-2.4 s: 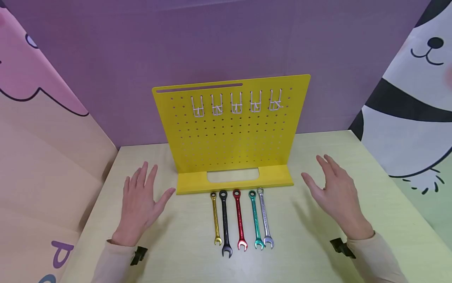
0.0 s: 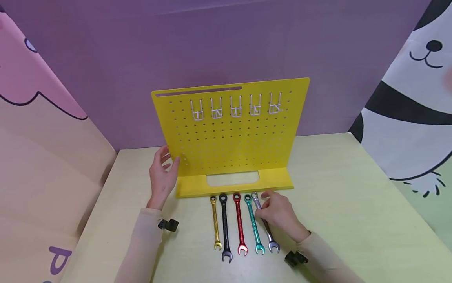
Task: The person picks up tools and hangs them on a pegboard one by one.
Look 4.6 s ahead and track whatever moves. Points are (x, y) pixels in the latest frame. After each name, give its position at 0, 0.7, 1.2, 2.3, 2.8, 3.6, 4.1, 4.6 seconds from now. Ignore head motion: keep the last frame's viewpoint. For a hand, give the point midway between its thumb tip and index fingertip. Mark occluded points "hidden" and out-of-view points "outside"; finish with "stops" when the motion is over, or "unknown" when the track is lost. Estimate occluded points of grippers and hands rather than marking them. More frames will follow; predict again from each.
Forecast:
silver wrench: (264, 222) (265, 220) (260, 215) (245, 191) (235, 180) (222, 167) (219, 162) (215, 157)
right hand: (267, 204) (266, 205) (260, 199) (249, 176) (240, 167) (227, 153) (224, 149) (222, 143)

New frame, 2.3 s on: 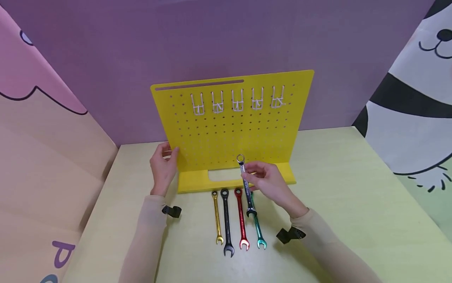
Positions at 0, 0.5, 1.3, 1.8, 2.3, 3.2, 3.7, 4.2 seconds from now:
silver wrench: (246, 187) (237, 176) (223, 163) (220, 158) (216, 153) (211, 146) (208, 143) (206, 141)
right hand: (251, 172) (241, 163) (228, 149) (226, 144) (224, 139) (217, 132) (214, 129) (213, 128)

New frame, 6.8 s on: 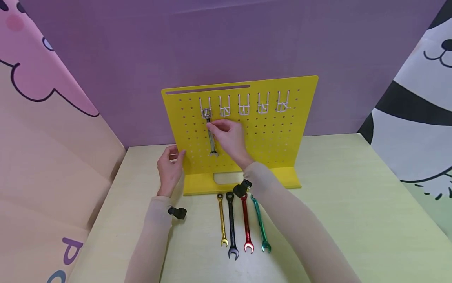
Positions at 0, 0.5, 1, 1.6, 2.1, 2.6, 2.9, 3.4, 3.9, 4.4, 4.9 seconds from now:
right hand: (217, 126) (218, 129) (218, 132) (222, 139) (223, 151) (228, 172) (233, 183) (257, 192) (264, 202) (263, 211) (265, 212)

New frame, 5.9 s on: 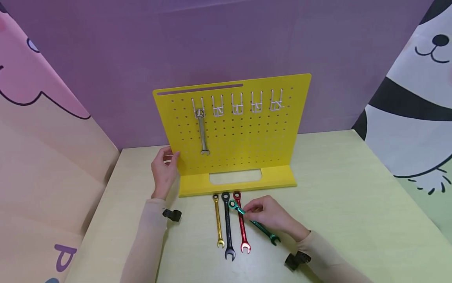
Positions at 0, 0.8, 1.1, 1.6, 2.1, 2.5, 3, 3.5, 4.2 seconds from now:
green wrench: (254, 222) (251, 215) (251, 212) (251, 206) (247, 197) (244, 190) (243, 179) (240, 169) (235, 159)
right hand: (251, 213) (252, 204) (253, 200) (254, 195) (251, 186) (249, 180) (249, 169) (246, 159) (242, 148)

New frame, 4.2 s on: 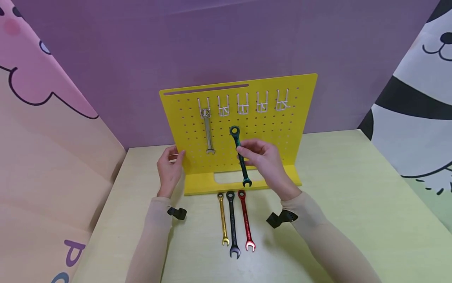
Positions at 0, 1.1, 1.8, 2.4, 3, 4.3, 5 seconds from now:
green wrench: (241, 158) (234, 143) (232, 139) (230, 137) (229, 136) (226, 132) (226, 131)
right hand: (247, 147) (241, 133) (239, 129) (237, 126) (236, 125) (235, 138) (235, 147)

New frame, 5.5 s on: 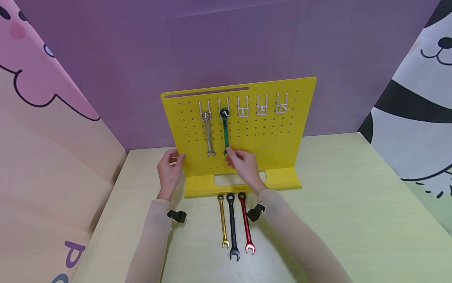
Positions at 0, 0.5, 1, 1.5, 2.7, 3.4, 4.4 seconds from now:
right hand: (235, 153) (236, 153) (237, 154) (238, 158) (250, 187) (252, 202) (253, 210)

